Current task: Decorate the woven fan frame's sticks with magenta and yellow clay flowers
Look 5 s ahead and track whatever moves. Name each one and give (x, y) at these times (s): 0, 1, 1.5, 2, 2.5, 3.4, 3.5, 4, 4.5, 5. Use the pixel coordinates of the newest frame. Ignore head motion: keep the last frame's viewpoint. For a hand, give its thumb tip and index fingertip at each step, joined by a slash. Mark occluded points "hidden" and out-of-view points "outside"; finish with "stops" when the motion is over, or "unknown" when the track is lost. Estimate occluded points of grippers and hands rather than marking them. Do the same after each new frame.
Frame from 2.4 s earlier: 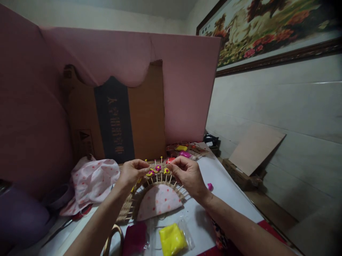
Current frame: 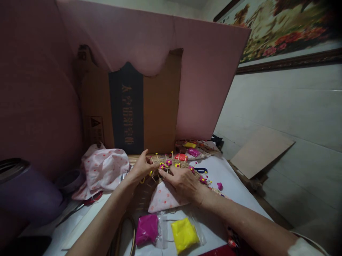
left hand: (161, 164)/(148, 150) (157, 166)/(153, 152) (157, 166)/(154, 153) (157, 167)/(155, 154) (158, 167)/(155, 156) (158, 164)/(157, 157) (157, 164)/(158, 157) (159, 162)/(156, 155) stops
right hand: (168, 178)/(160, 172) (171, 178)/(162, 171) (164, 170)/(164, 171) (166, 169)/(161, 171) (164, 170)/(160, 170) (160, 164)/(161, 163) (160, 165)/(161, 164) (165, 160)/(165, 160) (169, 178)/(161, 169) (173, 170)/(165, 161)

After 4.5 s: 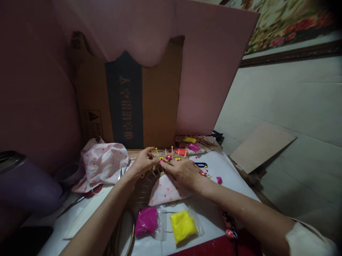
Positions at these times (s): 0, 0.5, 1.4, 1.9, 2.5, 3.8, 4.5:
left hand: (161, 159)/(156, 149) (160, 157)/(156, 148) (200, 179)/(194, 186) (194, 170)/(191, 177) (187, 159)/(185, 165) (176, 157)/(169, 163) (185, 164)/(182, 163)
right hand: (168, 172)/(160, 164) (172, 164)/(164, 156) (196, 181)/(192, 181) (197, 177)/(195, 179) (194, 167)/(191, 168) (174, 164)/(174, 162) (183, 158)/(181, 160)

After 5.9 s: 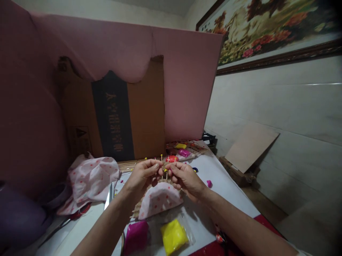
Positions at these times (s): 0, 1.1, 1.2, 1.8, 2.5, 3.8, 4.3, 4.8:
left hand: (163, 165)/(162, 167) (164, 164)/(162, 174) (166, 167)/(160, 173) (164, 163)/(161, 179) (148, 164)/(144, 160) (145, 168)/(145, 162) stops
right hand: (170, 165)/(168, 169) (165, 170)/(165, 169) (165, 170)/(165, 169) (164, 171)/(162, 172) (154, 174)/(153, 175) (154, 186)/(153, 175) (155, 184)/(154, 179) (159, 176)/(155, 178)

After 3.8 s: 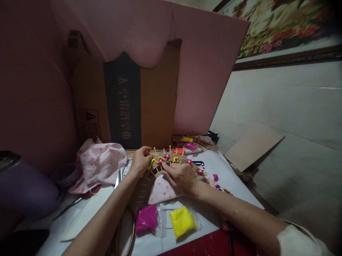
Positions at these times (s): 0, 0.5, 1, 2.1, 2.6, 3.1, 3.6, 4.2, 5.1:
left hand: (153, 156)/(153, 150) (153, 156)/(153, 150) (153, 156)/(153, 150) (153, 156)/(153, 151) (153, 156)/(153, 150) (153, 156)/(153, 150) (154, 156)/(153, 150) (150, 142)/(146, 141) (185, 193)/(188, 201)
right hand: (163, 174)/(161, 164) (164, 172)/(162, 167) (168, 164)/(163, 166) (167, 162)/(163, 165) (166, 163)/(161, 165) (163, 162)/(160, 165) (162, 159)/(161, 163) (205, 161)/(204, 170) (205, 182)/(204, 186)

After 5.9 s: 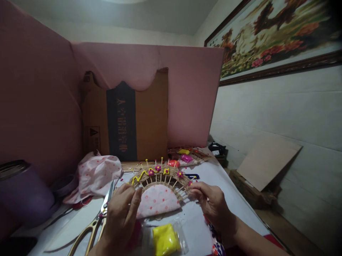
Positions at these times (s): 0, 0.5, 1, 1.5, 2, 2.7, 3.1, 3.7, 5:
bag of magenta clay: (137, 235) (137, 235) (137, 235) (137, 235) (131, 237) (149, 212) (159, 224) (162, 225) (159, 223)
left hand: (138, 192)/(138, 206) (135, 187)/(138, 184) (163, 219)/(169, 224) (134, 187)/(137, 186) (128, 238)/(133, 223) (150, 222)/(151, 212) (169, 232)/(164, 226) (175, 233)/(171, 224) (174, 231)/(166, 225)
right hand: (193, 190)/(189, 191) (192, 193)/(189, 193) (189, 194)/(188, 193) (190, 197)/(191, 199) (189, 196)/(187, 196) (186, 196)/(180, 200) (178, 220)/(175, 215) (180, 225)/(173, 217) (180, 228)/(173, 206)

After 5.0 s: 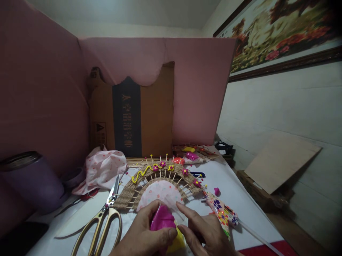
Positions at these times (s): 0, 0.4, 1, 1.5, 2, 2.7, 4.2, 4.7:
bag of magenta clay: (163, 220) (162, 218) (164, 226) (165, 222) (169, 245) (167, 240) (168, 235) (166, 252)
left hand: (179, 229)/(170, 222) (177, 226)/(171, 220) (175, 238)/(173, 231) (178, 230)/(173, 230) (172, 217)/(174, 255) (167, 209)/(168, 230) (173, 207)/(169, 234) (173, 211)/(177, 251)
right hand: (184, 226)/(178, 204) (186, 229)/(175, 207) (179, 220)/(184, 227) (185, 215)/(177, 221) (179, 235)/(172, 229) (177, 238)/(169, 221) (180, 228)/(178, 233) (182, 252)/(171, 242)

